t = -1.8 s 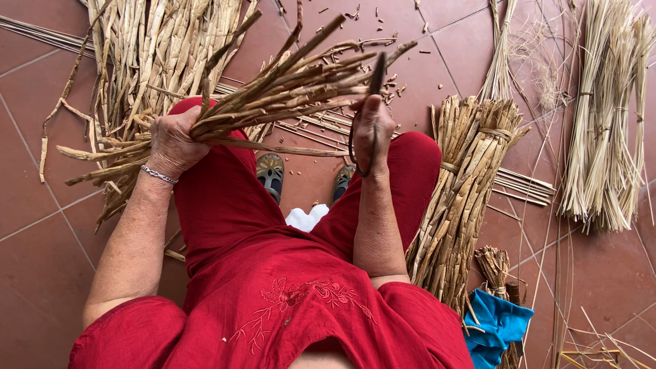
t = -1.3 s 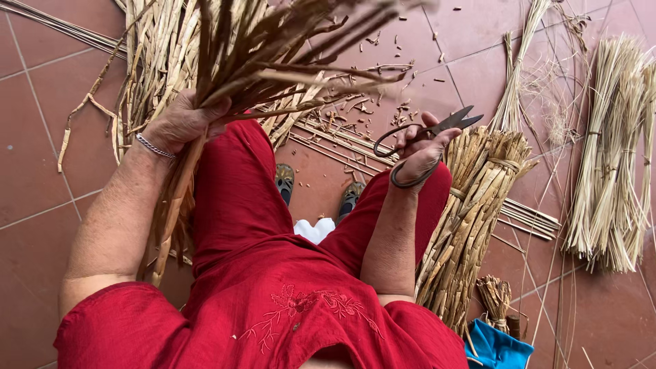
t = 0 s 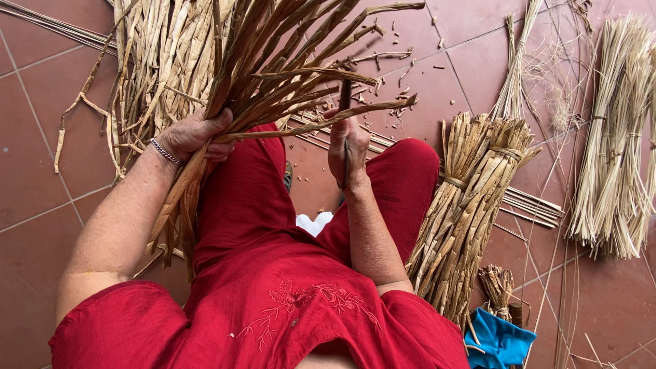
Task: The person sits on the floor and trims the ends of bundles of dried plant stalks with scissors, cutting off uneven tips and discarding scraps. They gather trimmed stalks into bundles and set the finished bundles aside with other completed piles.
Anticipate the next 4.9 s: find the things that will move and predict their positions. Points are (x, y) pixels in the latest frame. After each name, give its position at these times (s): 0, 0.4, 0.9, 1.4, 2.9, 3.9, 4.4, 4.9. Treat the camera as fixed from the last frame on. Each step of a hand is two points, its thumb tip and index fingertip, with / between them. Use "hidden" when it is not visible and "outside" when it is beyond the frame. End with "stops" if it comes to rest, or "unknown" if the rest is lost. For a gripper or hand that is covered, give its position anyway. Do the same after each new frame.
black metal scissors: (344, 111) (357, 104) (371, 110) (333, 117) (309, 122) (310, 121) (313, 143) (330, 132)
thick bundle of dried stalks: (223, 108) (223, 107) (222, 113) (214, 117) (232, 110) (238, 108) (226, 110) (220, 124)
left hand: (226, 114)/(234, 133) (226, 121)/(227, 136) (226, 123)/(228, 133) (210, 127)/(230, 141) (253, 137)/(251, 119) (259, 135)/(259, 113) (250, 128)/(238, 116) (237, 141)/(235, 136)
right hand: (342, 117)/(330, 114) (354, 119)/(342, 103) (380, 118)/(345, 115) (333, 116)/(309, 122) (316, 131)/(309, 123) (313, 131)/(314, 130) (307, 153)/(322, 142) (318, 153)/(329, 138)

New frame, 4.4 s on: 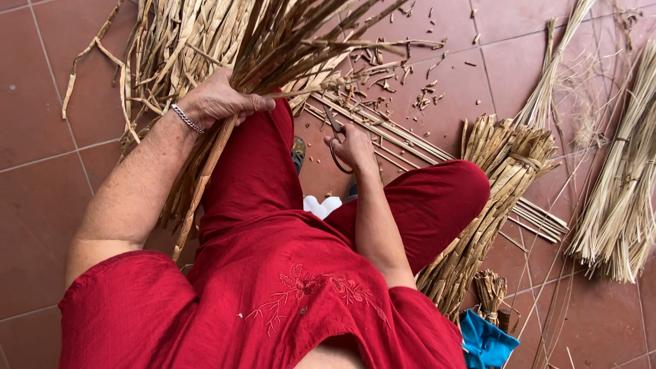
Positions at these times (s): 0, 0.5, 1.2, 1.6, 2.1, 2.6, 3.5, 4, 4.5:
black metal scissors: (336, 129) (351, 121) (308, 122) stops
thick bundle of dried stalks: (249, 82) (241, 96) (308, 105) (348, 127) (344, 144) (349, 140) (348, 171) (334, 170) (426, 141)
left hand: (272, 104)/(260, 89) (257, 116)/(255, 111) (317, 117)/(309, 95) (302, 154)/(313, 93) (322, 122)/(317, 125) (364, 138)/(359, 138) (345, 161)/(356, 148) (335, 161)/(335, 152) (352, 227)/(361, 183)
right hand: (323, 137)/(339, 128) (333, 138)/(346, 124) (332, 78)/(347, 48) (444, 97)/(428, 100) (520, 180)/(530, 175) unknown

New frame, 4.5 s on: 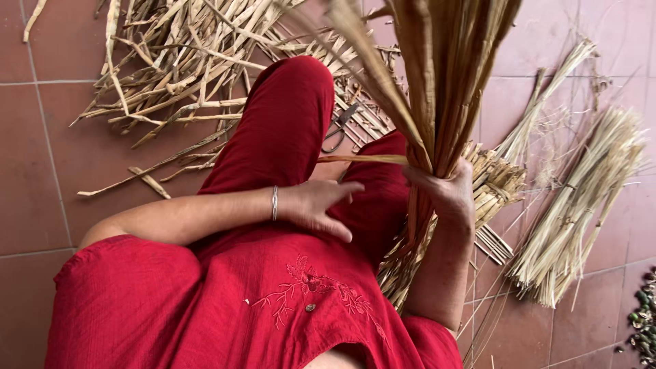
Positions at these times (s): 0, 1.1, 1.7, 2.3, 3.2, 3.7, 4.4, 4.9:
thick bundle of dried stalks: (433, 169) (440, 240) (470, 233) (388, 177) (413, 216) (376, 235) (351, 222) (359, 212)
left hand: (346, 232)/(359, 191) (373, 116)/(391, 72) (373, 112)/(378, 109) (387, 161)/(414, 136) (376, 159)/(406, 144) (369, 175)/(393, 160) (356, 188)/(370, 176) (361, 195)/(388, 167)
right hand: (404, 168)/(409, 158) (431, 256)/(417, 228) (455, 236)/(451, 209) (377, 188)/(400, 162) (402, 228)/(418, 199) (364, 250)/(383, 236) (384, 254)/(404, 196) (411, 90)/(421, 56)

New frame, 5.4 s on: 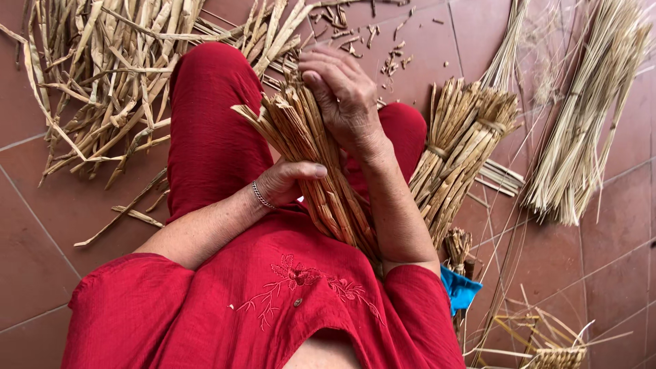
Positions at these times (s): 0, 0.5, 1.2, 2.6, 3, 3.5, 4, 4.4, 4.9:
thick bundle of dried stalks: (326, 190) (341, 204) (386, 174) (403, 133) stops
thin bundle of dried stalks: (269, 41) (269, 41) (269, 41) (269, 41) (269, 41) (269, 41) (235, 67) (232, 24) (309, 61)
left hand: (321, 169)/(339, 149) (369, 189)/(378, 168) (389, 194)/(398, 171) (259, 67)/(262, 57) (223, 42)/(214, 29) (267, 72)/(215, 7) (255, 79)/(234, 62) (262, 41)/(249, 33) (311, 100)/(293, 48)
right hand: (308, 75)/(308, 55) (335, 226)/(401, 171) (412, 146)/(430, 138) (428, 172)/(436, 173) (446, 53)/(449, 43) (363, 7)/(363, 2) (365, 15)/(368, 4) (338, 24)/(338, 14) (352, 42)/(339, 33)

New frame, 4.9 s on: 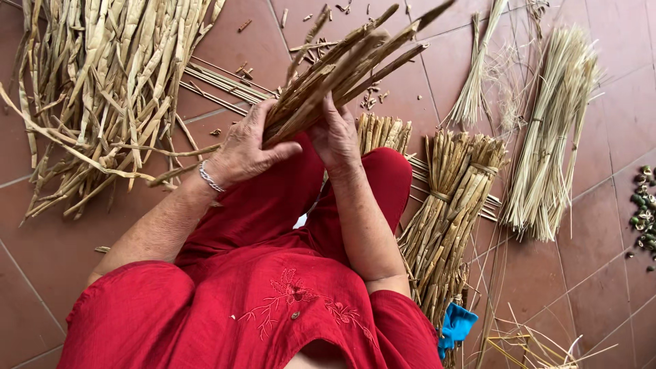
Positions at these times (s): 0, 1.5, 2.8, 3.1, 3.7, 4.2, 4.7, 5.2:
thin bundle of dried stalks: (292, 115) (282, 130) (283, 125) (275, 128) (268, 131) (264, 134) (262, 137) (264, 122)
left hand: (294, 145)/(277, 100) (269, 127)/(263, 115) (274, 111)/(282, 95) (267, 131)/(268, 107) (257, 129)/(260, 116) (265, 138)/(271, 119) (252, 154)/(258, 131) (269, 108)/(266, 103)
right hand: (330, 95)/(319, 86) (297, 114)/(295, 102) (284, 116)/(286, 99) (284, 118)/(285, 102) (290, 117)/(292, 101) (287, 121)/(288, 107) (292, 119)/(294, 105) (260, 133)/(261, 122)

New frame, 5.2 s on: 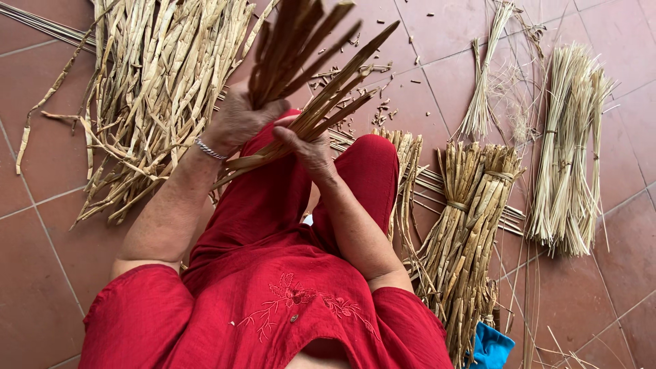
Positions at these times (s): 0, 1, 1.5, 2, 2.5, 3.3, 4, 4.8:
thin bundle of dried stalks: (282, 118) (282, 117) (297, 118) (268, 109) (239, 124) (268, 126) outside (300, 102)
left hand: (286, 105)/(284, 102) (307, 134)/(320, 104) (301, 146)/(302, 103) (296, 108)/(304, 75) (277, 137)/(264, 104) (298, 120)/(287, 102) (143, 144)/(126, 131) (304, 53)/(307, 54)
right hand: (279, 131)/(280, 122) (316, 114)/(320, 61) (321, 88)/(321, 85) (299, 84)/(305, 52) (381, 48)/(356, 1) (299, 84)/(287, 82) outside (301, 188)/(308, 175)

